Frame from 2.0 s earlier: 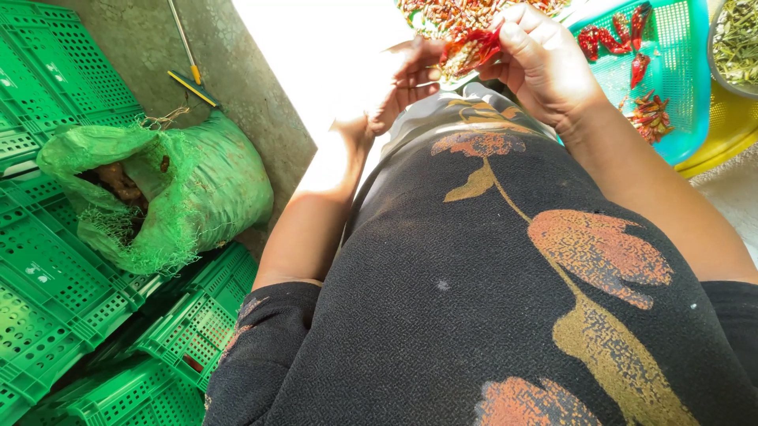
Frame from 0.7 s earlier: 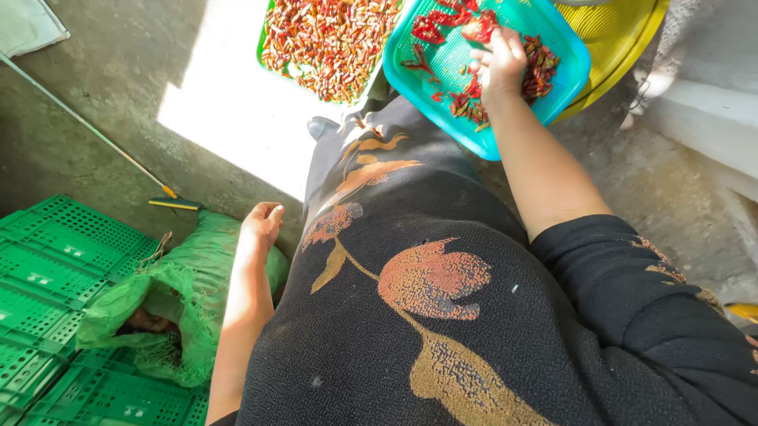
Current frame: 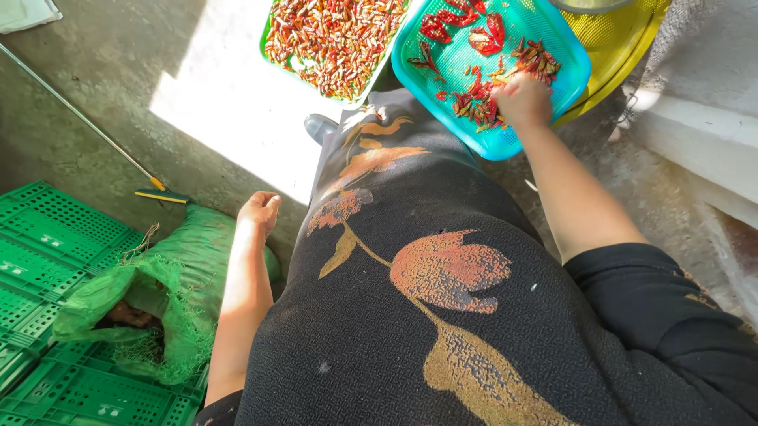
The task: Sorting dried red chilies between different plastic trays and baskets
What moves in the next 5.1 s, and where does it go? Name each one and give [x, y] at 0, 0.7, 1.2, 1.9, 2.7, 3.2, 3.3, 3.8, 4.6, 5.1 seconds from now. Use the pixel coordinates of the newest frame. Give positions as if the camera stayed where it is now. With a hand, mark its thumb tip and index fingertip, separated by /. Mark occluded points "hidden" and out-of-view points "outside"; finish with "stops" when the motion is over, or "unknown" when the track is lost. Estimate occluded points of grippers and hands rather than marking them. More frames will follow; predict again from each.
long dried red chili: hidden [475, 78] [266, 122] [222, 169] [228, 176] [219, 175] [218, 175] [213, 163] [236, 132] [236, 131]
left hand: [279, 197]/[278, 199] [263, 163]/[267, 160] [272, 136]/[259, 124] [231, 181]/[221, 172] [235, 186]/[223, 188] [221, 175]/[212, 187] [220, 173]/[211, 184] [214, 161]/[196, 168] [238, 175]/[236, 145] [258, 152]/[256, 163]
right hand: [502, 92]/[509, 95] [470, 87]/[476, 80] [267, 137]/[278, 120] [221, 174]/[222, 167] [230, 174]/[235, 175] [219, 171]/[230, 174] [218, 171]/[227, 174] [216, 167]/[226, 160] [243, 146]/[249, 131] [245, 145]/[248, 134]

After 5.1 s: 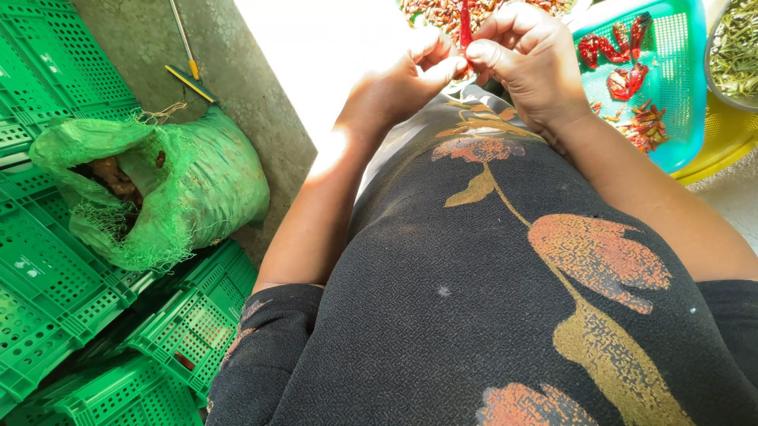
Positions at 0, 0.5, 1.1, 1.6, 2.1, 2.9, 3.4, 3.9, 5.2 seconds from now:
long dried red chili: [465, 32] [455, 32] [448, 35] [447, 46] [449, 53] [447, 41] [441, 46] [442, 51] [453, 60]
left hand: [463, 65]/[449, 75] [458, 61]/[433, 74] [447, 64]/[433, 55] [455, 69]/[430, 75] [451, 73]/[432, 76] [440, 56]/[425, 70] [443, 63]/[418, 78] [432, 64]/[428, 75] [436, 75]/[440, 81]
right hand: [466, 49]/[480, 39] [466, 57]/[467, 45] [460, 58]/[461, 47] [462, 67]/[456, 53] [457, 73]/[456, 57] [461, 61]/[456, 45] [459, 67]/[447, 59] [453, 72]/[449, 57] [450, 70]/[462, 80]

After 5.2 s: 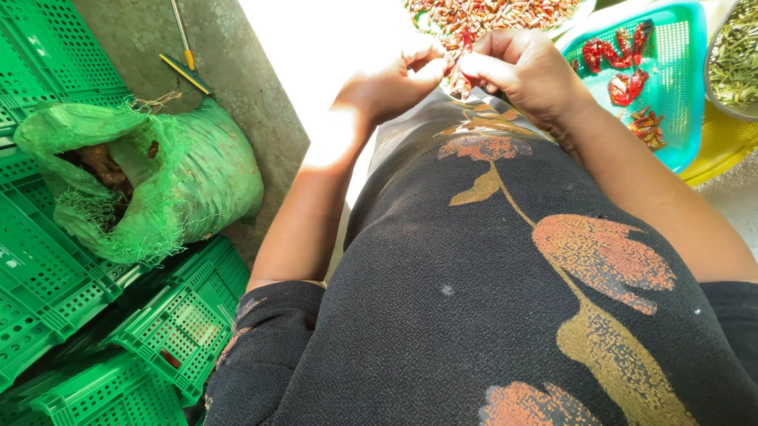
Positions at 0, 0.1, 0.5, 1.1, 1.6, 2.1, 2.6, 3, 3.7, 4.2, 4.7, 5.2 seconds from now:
long dried red chili: [464, 54] [464, 53] [468, 50] [477, 41] [463, 42] [484, 40] [603, 64] [653, 94] [656, 108] [653, 99] [655, 107] [658, 106]
left hand: [446, 69]/[450, 76] [444, 73]/[443, 74] [456, 74]/[452, 79] [463, 61]/[454, 68] [453, 58]/[445, 59] [468, 53]/[468, 57] [509, 41]/[518, 19] [668, 45]/[670, 42] [720, 54]/[726, 57] [717, 42]/[722, 45] [734, 63]/[731, 66] outside
right hand: [461, 64]/[473, 75] [461, 65]/[472, 75] [468, 66]/[475, 68] [478, 60]/[478, 58] [468, 59]/[472, 57] [486, 52]/[489, 55] [606, 72]/[606, 72] [652, 102]/[654, 108] [655, 115]/[654, 119] [655, 104]/[654, 106] [654, 117]/[655, 119] [657, 116]/[659, 118]

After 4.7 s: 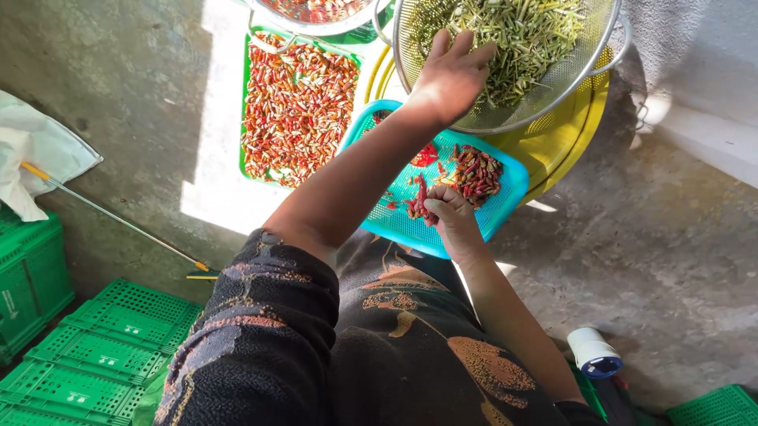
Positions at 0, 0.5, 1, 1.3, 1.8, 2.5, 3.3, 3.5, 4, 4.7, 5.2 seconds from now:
long dried red chili: [420, 195] [421, 194] [426, 198] [375, 242] [251, 339] [217, 384] [203, 401] [212, 394] [218, 377] [212, 393] [210, 396]
left hand: [468, 87]/[473, 84] [482, 60]/[496, 58] [437, 144]/[435, 137] [308, 268]/[296, 256] [229, 350]/[230, 339] outside [193, 425]/outside [195, 412]/[189, 416] [203, 420]/outside [211, 404]/[205, 410] [202, 404]/[199, 413]
right hand: [426, 204]/[428, 204] [427, 202]/[431, 202] [432, 201]/[436, 197] [377, 255]/[363, 232] [255, 346]/[246, 333] [219, 394]/[217, 378] [216, 390]/[219, 379] [226, 383]/[230, 378] [219, 386]/[223, 371] [219, 395]/[221, 381] [218, 400]/[214, 385]

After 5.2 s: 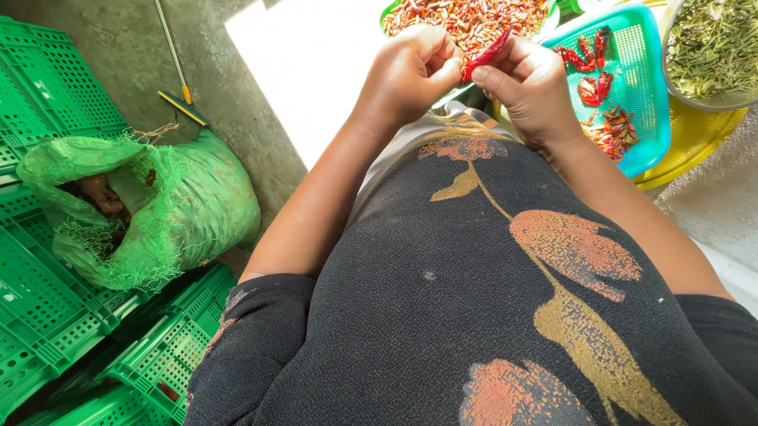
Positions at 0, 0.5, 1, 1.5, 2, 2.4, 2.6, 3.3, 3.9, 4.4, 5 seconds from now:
long dried red chili: [486, 56] [493, 56] [474, 70] [464, 79] [470, 66] [469, 63] [465, 66] [463, 84] stops
left hand: [453, 64]/[438, 73] [445, 66]/[438, 63] [454, 80]/[440, 89] [456, 84]/[432, 92] [464, 88]/[448, 92] [468, 85]/[444, 85] [461, 86]/[440, 87] [458, 89]/[445, 93] [445, 69]/[441, 84] [451, 77]/[430, 86] [448, 73]/[446, 82]
right hand: [472, 73]/[476, 57] [484, 70]/[484, 60] [467, 89]/[486, 71] [468, 91]/[475, 84] [475, 91]/[478, 95] [477, 91]/[478, 92] [474, 93]/[475, 93] [467, 97]/[469, 95] [474, 91]/[475, 92] [473, 93]/[471, 91] [476, 87]/[476, 85]

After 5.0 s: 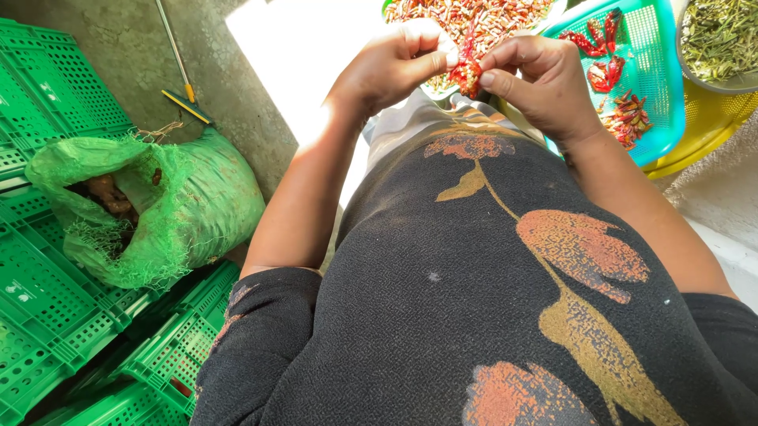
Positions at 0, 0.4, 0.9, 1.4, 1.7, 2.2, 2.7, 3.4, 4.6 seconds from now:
long dried red chili: [467, 70] [471, 68] [463, 64] [463, 68] [464, 68] [469, 70] [485, 52] [518, 54] [564, 79]
left hand: [453, 60]/[451, 70] [456, 66]/[436, 73] [464, 60]/[440, 62] [459, 60]/[439, 68] [457, 59]/[440, 70] [447, 59]/[448, 63] [471, 45]/[477, 51] [502, 48]/[498, 56] [555, 72]/[544, 79]
right hand: [482, 74]/[481, 72] [475, 55]/[484, 53] [469, 52]/[477, 59] [468, 61]/[479, 71] [472, 60]/[478, 67] [483, 61]/[480, 57] [486, 72]/[489, 62] [525, 71]/[535, 73] [590, 56]/[584, 54]

